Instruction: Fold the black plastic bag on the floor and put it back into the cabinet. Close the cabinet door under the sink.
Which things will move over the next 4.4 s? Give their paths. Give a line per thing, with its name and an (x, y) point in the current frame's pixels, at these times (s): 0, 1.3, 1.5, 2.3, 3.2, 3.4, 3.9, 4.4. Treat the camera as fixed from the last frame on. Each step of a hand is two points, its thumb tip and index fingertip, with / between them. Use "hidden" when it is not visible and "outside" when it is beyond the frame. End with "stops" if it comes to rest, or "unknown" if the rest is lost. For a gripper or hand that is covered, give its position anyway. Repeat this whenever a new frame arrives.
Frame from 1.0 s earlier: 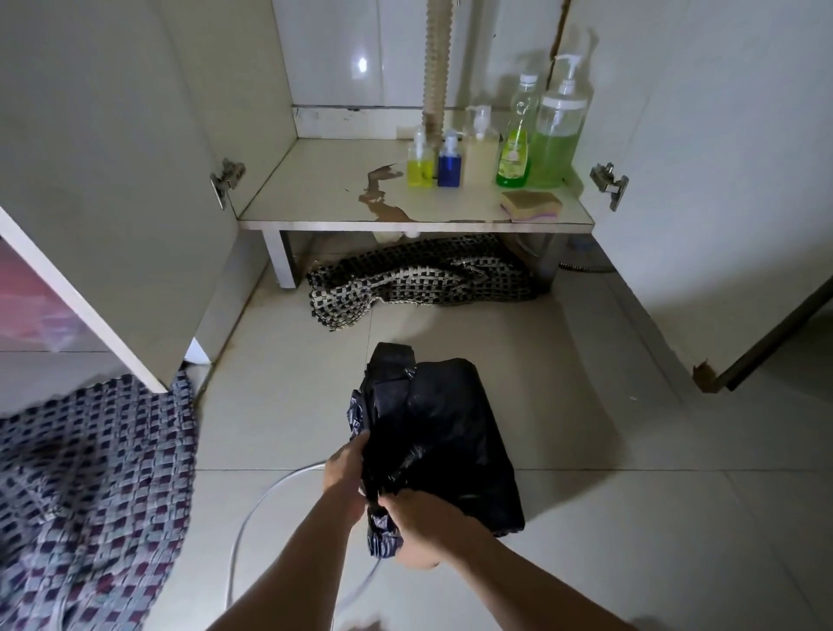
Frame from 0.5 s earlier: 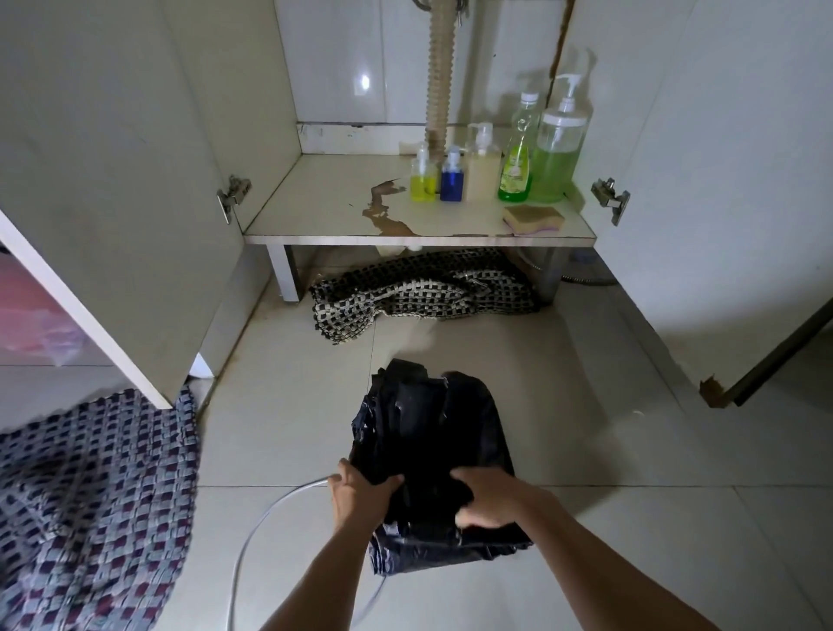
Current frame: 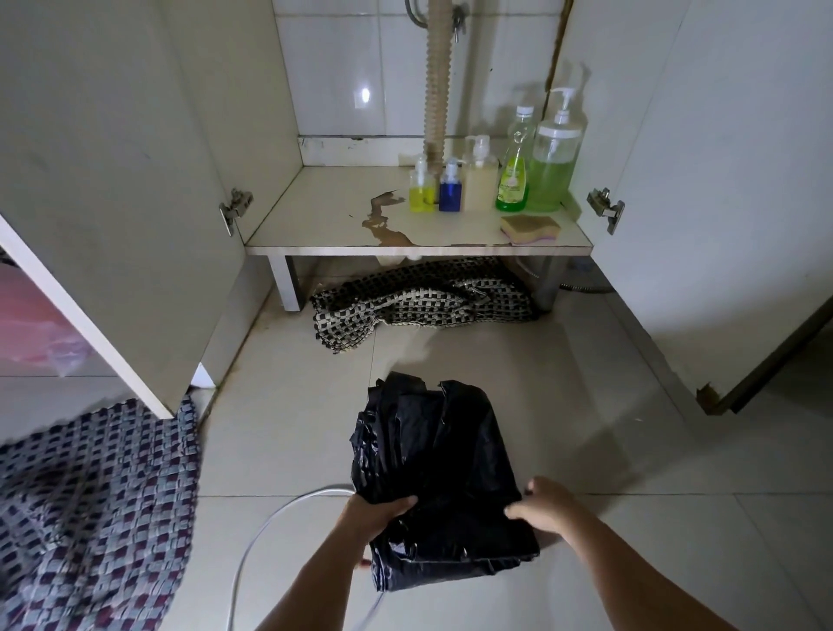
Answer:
black plastic bag: (439, 479) (387, 194) (370, 194) (325, 192) (315, 174) stops
light wood cabinet door: (107, 189) (107, 189) (107, 189) (107, 189) (107, 189) (107, 189) (107, 189) (141, 192)
left hand: (418, 501)/(397, 493) (357, 209)/(366, 219) (331, 228)/(334, 229) (311, 208)/(291, 201) (344, 225)/(333, 221) (328, 197)/(317, 189) outside (122, 243)/(87, 198)
right hand: (504, 511)/(520, 502) (436, 257)/(434, 250) (415, 243)/(420, 224) (354, 220)/(373, 210) (391, 272)/(395, 245) (387, 220)/(384, 183) outside outside

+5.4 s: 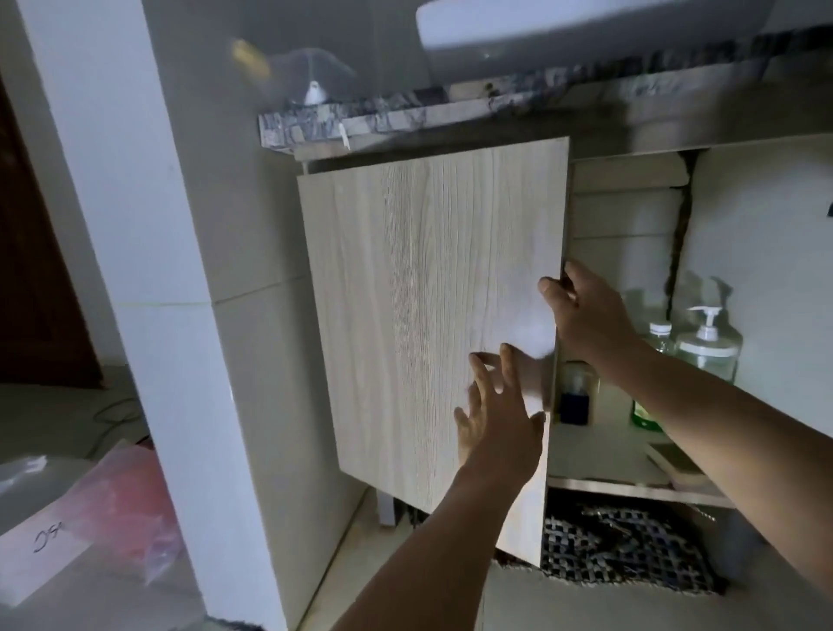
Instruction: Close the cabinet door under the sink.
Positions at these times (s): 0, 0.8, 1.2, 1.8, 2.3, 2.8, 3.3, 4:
light wood cabinet door: (436, 332) (431, 314) (430, 328) stops
light wood cabinet door: outside outside outside outside outside outside (758, 364) (725, 325)
left hand: (538, 410)/(506, 343) (516, 384)/(504, 315) (541, 397)/(525, 344) unknown
right hand: (543, 277)/(539, 285) (543, 251)/(544, 259) (599, 342)/(607, 299) unknown

